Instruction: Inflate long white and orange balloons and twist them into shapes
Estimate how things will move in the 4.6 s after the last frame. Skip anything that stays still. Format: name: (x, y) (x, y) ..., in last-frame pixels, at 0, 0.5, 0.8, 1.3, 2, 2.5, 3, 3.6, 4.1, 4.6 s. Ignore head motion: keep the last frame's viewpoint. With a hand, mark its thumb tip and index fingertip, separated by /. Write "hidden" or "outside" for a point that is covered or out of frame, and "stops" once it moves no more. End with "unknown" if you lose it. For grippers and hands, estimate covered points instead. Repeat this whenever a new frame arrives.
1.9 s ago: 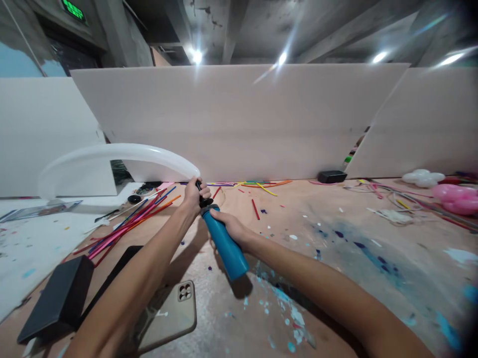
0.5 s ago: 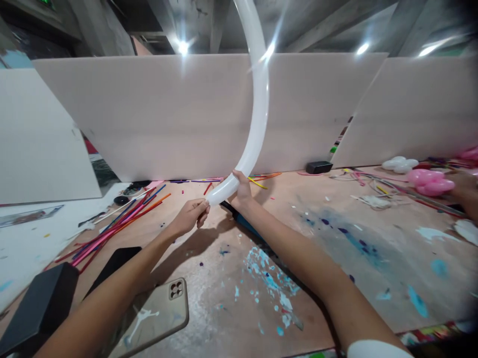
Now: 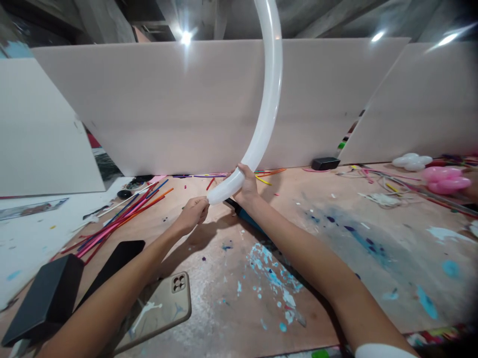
long white balloon: (273, 75) (264, 84) (263, 83) (258, 84) (255, 87) (254, 88) (256, 92) (256, 96) (256, 98) (256, 105)

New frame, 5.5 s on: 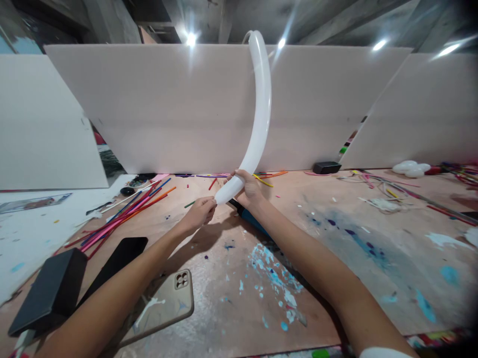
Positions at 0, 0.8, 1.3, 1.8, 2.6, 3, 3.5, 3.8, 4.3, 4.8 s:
long white balloon: (262, 121) (258, 138) (257, 143) (277, 156) (204, 103) (184, 141) (163, 160) (168, 165) (162, 192) (168, 188)
left hand: (218, 202)/(212, 209) (218, 202)/(213, 209) (215, 199)/(210, 207) (201, 185)/(195, 194) (215, 190)/(209, 201) (218, 194)/(214, 207) (212, 209)/(221, 182) (213, 203)/(210, 201) (212, 185)/(209, 193) (212, 183)/(219, 184)
right hand: (234, 170)/(238, 172) (234, 171)/(237, 172) (234, 168)/(233, 171) (228, 176)/(224, 174) (219, 180)/(208, 186) (214, 180)/(207, 194) (211, 196)/(213, 205) (211, 199)/(215, 205) (226, 185)/(221, 189) (217, 187)/(213, 190)

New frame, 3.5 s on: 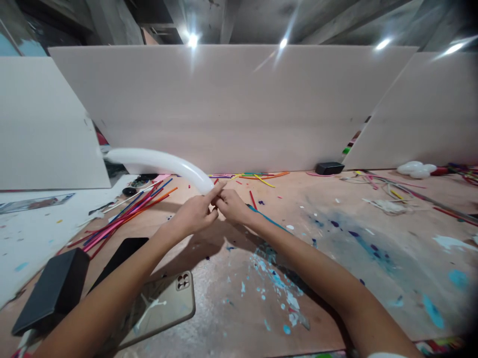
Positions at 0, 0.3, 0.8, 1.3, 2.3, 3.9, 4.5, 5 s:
long white balloon: (164, 160) (169, 165) (163, 192) (169, 189) (209, 179) (229, 190) (257, 157) (227, 172)
left hand: (213, 209)/(222, 182) (214, 204)/(211, 201) (213, 186)/(210, 193) (213, 183)/(220, 184) (210, 192)/(211, 193) (201, 183)/(205, 179) (216, 153)/(220, 146) (220, 158)/(228, 149)
right hand: (212, 196)/(214, 206) (212, 200)/(216, 205) (227, 185)/(222, 189) (218, 187)/(214, 191) (212, 193)/(215, 199) unknown

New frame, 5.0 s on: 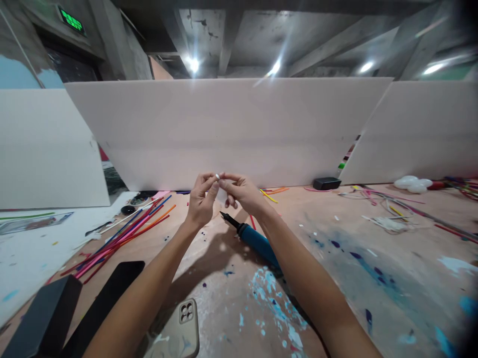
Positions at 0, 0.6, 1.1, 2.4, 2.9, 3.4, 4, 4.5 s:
long white balloon: (223, 196) (248, 214) (249, 215) (276, 217) (233, 214) (226, 210) (231, 218) (230, 208)
left hand: (216, 183)/(223, 174) (232, 198)/(233, 170) (231, 196)/(241, 177) (215, 187)/(222, 187) (214, 196)/(221, 196) (220, 196)/(221, 201) (207, 182)/(215, 182) (216, 186)/(222, 181)
right hand: (216, 181)/(210, 179) (224, 178)/(223, 185) (227, 185)/(223, 191) (212, 190)/(208, 189) (214, 196)/(212, 198) (223, 187)/(223, 193) (220, 183)/(219, 187) (222, 186)/(218, 189)

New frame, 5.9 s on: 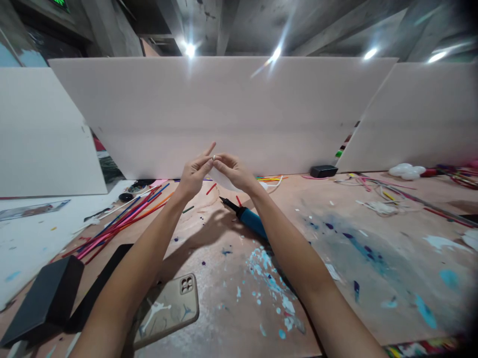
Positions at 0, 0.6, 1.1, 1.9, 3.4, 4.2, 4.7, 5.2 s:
long white balloon: (228, 182) (232, 182) (229, 182) (227, 201) (146, 156) (176, 155) (188, 162) (203, 173)
blue hand pump: (252, 222) (252, 222) (252, 222) (252, 222) (252, 222) (252, 222) (249, 237) (257, 206)
left hand: (215, 162)/(222, 157) (218, 165)/(223, 154) (217, 166)/(221, 154) (216, 157)/(217, 165) (213, 159)/(218, 159) (176, 148)/(178, 138) (189, 152)/(191, 143) (201, 159)/(206, 154)
right hand: (213, 163)/(209, 163) (215, 160)/(215, 160) (215, 159)/(212, 161) (228, 146)/(227, 151) (217, 161)/(216, 169) (200, 261)/(197, 253) (213, 216)/(214, 215) (217, 201)/(223, 202)

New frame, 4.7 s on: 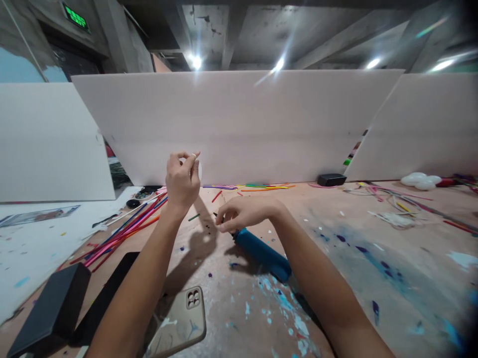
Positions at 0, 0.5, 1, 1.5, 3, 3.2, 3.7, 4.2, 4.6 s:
long white balloon: (196, 171) (211, 181) (227, 186) (240, 196) (284, 191) (286, 193) (285, 202) (283, 203) (248, 187)
blue hand pump: (260, 251) (265, 216) (337, 205) stops
left hand: (198, 161)/(200, 152) (209, 169)/(214, 163) (222, 171)/(232, 159) (230, 182)/(233, 150) (250, 206)/(243, 155) (249, 205)/(237, 153) (246, 206)/(230, 156) (231, 184)/(236, 169) (227, 179)/(230, 179)
right hand: (221, 227)/(221, 225) (224, 210)/(230, 211) (221, 169)/(217, 169) (222, 166)/(212, 162) (240, 165)/(236, 165) (237, 165)/(233, 163) (232, 167)/(230, 168) (236, 169)/(237, 172) (230, 173)/(233, 177)

